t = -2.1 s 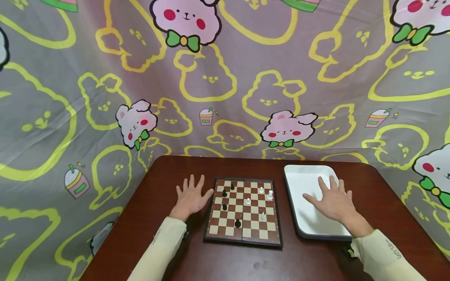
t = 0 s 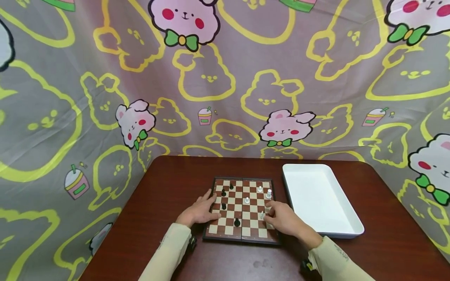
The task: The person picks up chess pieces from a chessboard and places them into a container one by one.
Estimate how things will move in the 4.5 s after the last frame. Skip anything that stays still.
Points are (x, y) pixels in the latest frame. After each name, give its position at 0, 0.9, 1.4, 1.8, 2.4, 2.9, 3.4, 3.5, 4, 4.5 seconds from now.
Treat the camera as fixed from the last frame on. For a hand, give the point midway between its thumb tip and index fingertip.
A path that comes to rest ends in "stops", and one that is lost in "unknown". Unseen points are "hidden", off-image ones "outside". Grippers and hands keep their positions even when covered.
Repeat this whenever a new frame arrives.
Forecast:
white chess piece: (262, 215) (260, 214) (261, 213) (269, 204) (291, 183) (302, 174) (300, 174) (301, 174) (302, 185) (302, 185)
right hand: (264, 212) (260, 215) (259, 217) (266, 207) (289, 186) (300, 177) (299, 176) (300, 177) (299, 176) (291, 176)

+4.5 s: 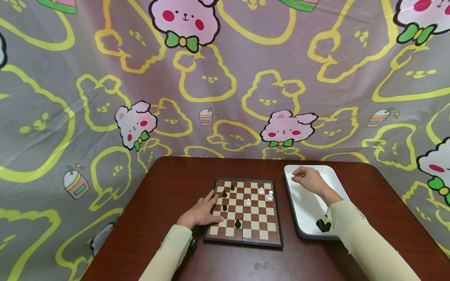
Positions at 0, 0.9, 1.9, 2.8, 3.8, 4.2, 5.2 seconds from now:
tall white chess piece: (270, 195) (270, 195) (268, 193) (285, 178) (307, 178) (305, 179) (292, 185)
right hand: (293, 178) (270, 194) (267, 197) (283, 181) (306, 182) (304, 183) (295, 181)

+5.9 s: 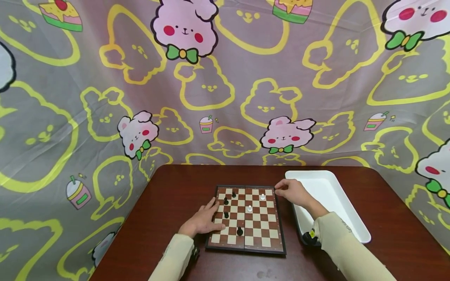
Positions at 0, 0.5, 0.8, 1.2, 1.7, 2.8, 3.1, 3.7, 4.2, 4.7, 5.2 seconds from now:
white chess pawn: (263, 197) (263, 197) (263, 197) (263, 197) (263, 197) (278, 189) (292, 188) (307, 189) (314, 194) (297, 203) (297, 203)
right hand: (275, 190) (266, 196) (264, 198) (263, 199) (261, 199) (276, 189) (287, 187) (304, 187) (313, 190) (313, 191) (303, 189)

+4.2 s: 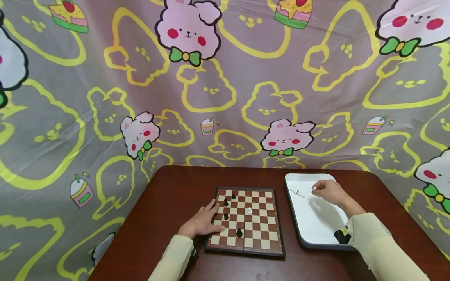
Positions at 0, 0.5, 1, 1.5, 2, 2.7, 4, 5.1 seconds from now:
white chess pawn: (314, 190) (297, 194) stops
white chess pawn: (249, 210) (249, 210) (249, 210) (249, 210) (249, 210) (249, 209) (256, 199) (304, 186)
right hand: (313, 192) (313, 193) (303, 191) (277, 197) (260, 203) (247, 210) (254, 200) (303, 187)

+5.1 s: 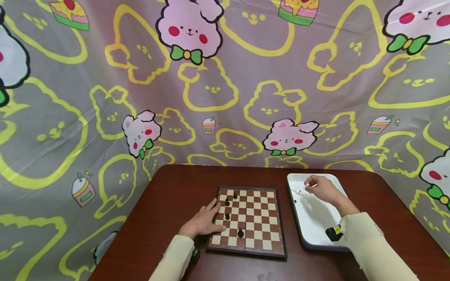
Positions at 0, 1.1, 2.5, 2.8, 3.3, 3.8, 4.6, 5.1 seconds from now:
black chess piece: (240, 233) (240, 233) (240, 233) (240, 233) (240, 233) (240, 233) (242, 230) (249, 218)
right hand: (305, 188) (310, 189) (259, 212) (254, 217) (247, 226) (241, 233) (241, 231) (247, 220)

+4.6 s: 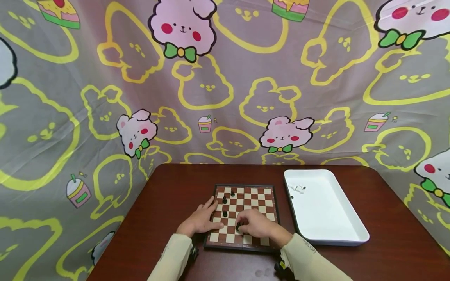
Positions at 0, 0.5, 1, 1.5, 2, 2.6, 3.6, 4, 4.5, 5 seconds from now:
black chess piece: (238, 228) (245, 216) (260, 200) (283, 183) (300, 182) (306, 187) (304, 193) stops
right hand: (237, 229) (243, 218) (258, 201) (280, 187) (298, 183) (305, 187) (301, 189) (274, 195) (243, 213) (230, 217)

